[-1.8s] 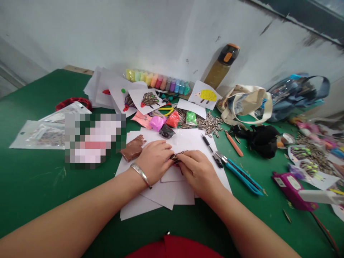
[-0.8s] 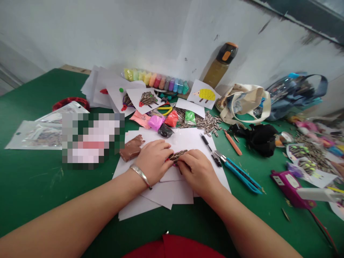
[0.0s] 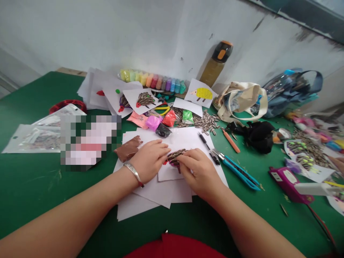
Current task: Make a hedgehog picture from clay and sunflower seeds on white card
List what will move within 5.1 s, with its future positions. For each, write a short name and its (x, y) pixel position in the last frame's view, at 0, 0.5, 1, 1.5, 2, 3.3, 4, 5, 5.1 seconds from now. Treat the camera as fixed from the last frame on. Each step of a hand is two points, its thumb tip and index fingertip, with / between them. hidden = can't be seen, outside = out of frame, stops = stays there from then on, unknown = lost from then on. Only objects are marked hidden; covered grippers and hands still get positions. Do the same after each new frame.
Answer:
left hand: (168, 154)/(173, 153) (169, 155)/(171, 156) (169, 155)/(171, 157) (165, 154)/(171, 156) (161, 156)/(171, 154) (161, 157)/(171, 154) (161, 157)/(171, 154) (156, 144)/(164, 140) (155, 143)/(162, 139)
right hand: (182, 162)/(175, 163) (179, 166)/(171, 165) (175, 167)/(171, 165) (175, 169)/(171, 169) (175, 174)/(170, 172) (177, 173)/(170, 167) (175, 175)/(168, 167) (202, 148)/(196, 143) (201, 148)/(196, 143)

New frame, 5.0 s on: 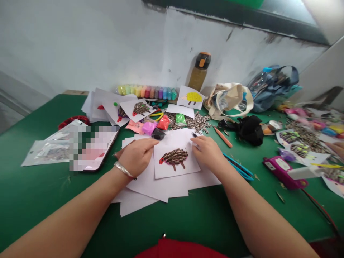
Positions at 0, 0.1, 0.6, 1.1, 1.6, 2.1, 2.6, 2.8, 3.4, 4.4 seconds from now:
bag of brown clay: (119, 153) (119, 153) (119, 153) (119, 153) (119, 153) (132, 151) (133, 152) (134, 151) (133, 155) hidden
left hand: (151, 146)/(158, 142) (150, 145)/(157, 141) (147, 144)/(154, 141) (141, 140)/(149, 136) (130, 133)/(135, 131) (133, 140)/(133, 139) (134, 143)/(134, 144) (134, 143)/(135, 144) (134, 141)/(138, 140) (166, 132)/(163, 130)
right hand: (195, 146)/(190, 142) (194, 146)/(190, 142) (190, 149)/(184, 146) (191, 149)/(184, 148) (192, 145)/(188, 147) (193, 142)/(189, 138) (192, 142)/(187, 142) (192, 143)/(187, 143) (189, 144)/(184, 146) (185, 148)/(180, 151)

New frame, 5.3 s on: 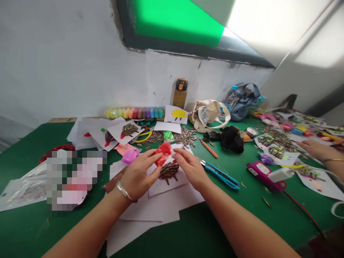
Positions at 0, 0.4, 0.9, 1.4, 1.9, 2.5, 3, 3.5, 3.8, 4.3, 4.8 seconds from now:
bag of red clay: (163, 153) (166, 165) (144, 164) (160, 179) (159, 182) (157, 181) (158, 189) (156, 186) stops
left hand: (159, 165)/(162, 154) (169, 171)/(168, 156) (146, 163)/(144, 166) (164, 178)/(162, 180) (164, 178)/(161, 182) (163, 175)/(160, 179) (163, 185)/(163, 186) (165, 182)/(161, 185) (165, 183)/(161, 186) (163, 182)/(163, 183) (165, 177)/(162, 184)
right hand: (176, 156)/(172, 151) (169, 167)/(167, 171) (182, 158)/(178, 158) (167, 173)/(165, 177) (165, 178)/(162, 180) (165, 176)/(165, 179) (169, 188)/(170, 188) (165, 185)/(168, 188) (164, 183)/(163, 184) (167, 182)/(166, 183) (165, 183)/(161, 173)

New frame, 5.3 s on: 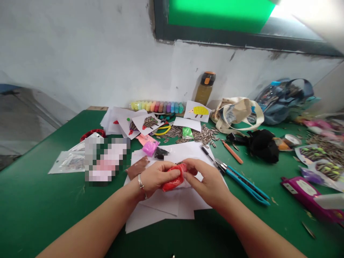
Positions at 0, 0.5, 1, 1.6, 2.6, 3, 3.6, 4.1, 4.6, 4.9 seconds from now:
bag of red clay: (174, 178) (173, 186) (173, 190) (172, 189) (172, 186) (171, 183) (170, 180) (167, 175) stops
left hand: (187, 171)/(180, 179) (187, 172)/(181, 183) (188, 176)/(179, 189) (188, 175)/(181, 186) (187, 173)/(182, 179) (185, 170)/(181, 176) (182, 168)/(178, 173) (178, 161)/(174, 167) stops
right hand: (186, 174)/(182, 167) (185, 176)/(178, 172) (185, 179)/(179, 179) (186, 178)/(184, 184) (184, 173)/(188, 180) (189, 168)/(184, 166) (191, 164)/(187, 163) (196, 159)/(194, 160) (192, 163)/(191, 166) (191, 164)/(189, 168)

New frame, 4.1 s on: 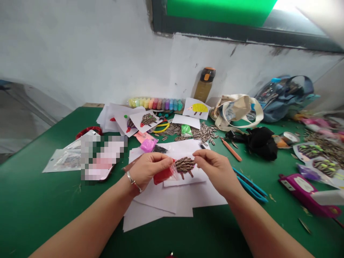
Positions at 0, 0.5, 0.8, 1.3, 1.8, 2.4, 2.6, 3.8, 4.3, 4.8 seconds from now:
bag of red clay: (164, 173) (164, 173) (164, 172) (162, 171) (163, 172) (161, 170) (161, 170) (167, 174) (173, 164) (154, 143)
left hand: (176, 159)/(172, 165) (176, 159)/(171, 166) (175, 158)/(170, 164) (174, 156)/(170, 162) (175, 158)/(171, 163) (172, 154)/(169, 161) (171, 154)/(168, 160) (177, 156)/(171, 169) (160, 148)/(157, 142) (144, 146)/(144, 136)
right hand: (195, 157)/(193, 158) (191, 161)/(190, 164) (189, 162)/(187, 166) (189, 162)/(185, 164) (188, 163)/(187, 168) (191, 165)/(188, 167) (192, 165)/(186, 167) (184, 175)/(172, 165) (181, 166)/(179, 170) (163, 138)/(167, 146)

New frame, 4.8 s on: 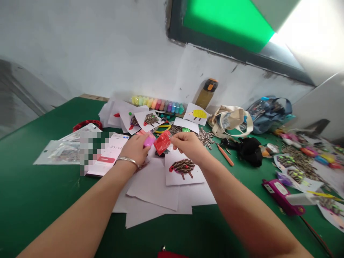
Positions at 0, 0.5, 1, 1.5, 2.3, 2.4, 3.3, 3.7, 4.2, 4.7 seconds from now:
bag of magenta clay: (149, 141) (163, 140) (183, 163) (185, 164) (186, 169) (185, 170) (185, 169) (188, 175) (188, 173) (165, 146)
right hand: (171, 139)/(173, 147) (178, 139)/(176, 150) (185, 161)/(183, 166) (189, 163)/(188, 169) (186, 171)/(188, 184) (185, 172)/(186, 186) (185, 174)/(182, 182) (185, 185)/(185, 186) (189, 181)/(188, 184) (193, 158)/(190, 161)

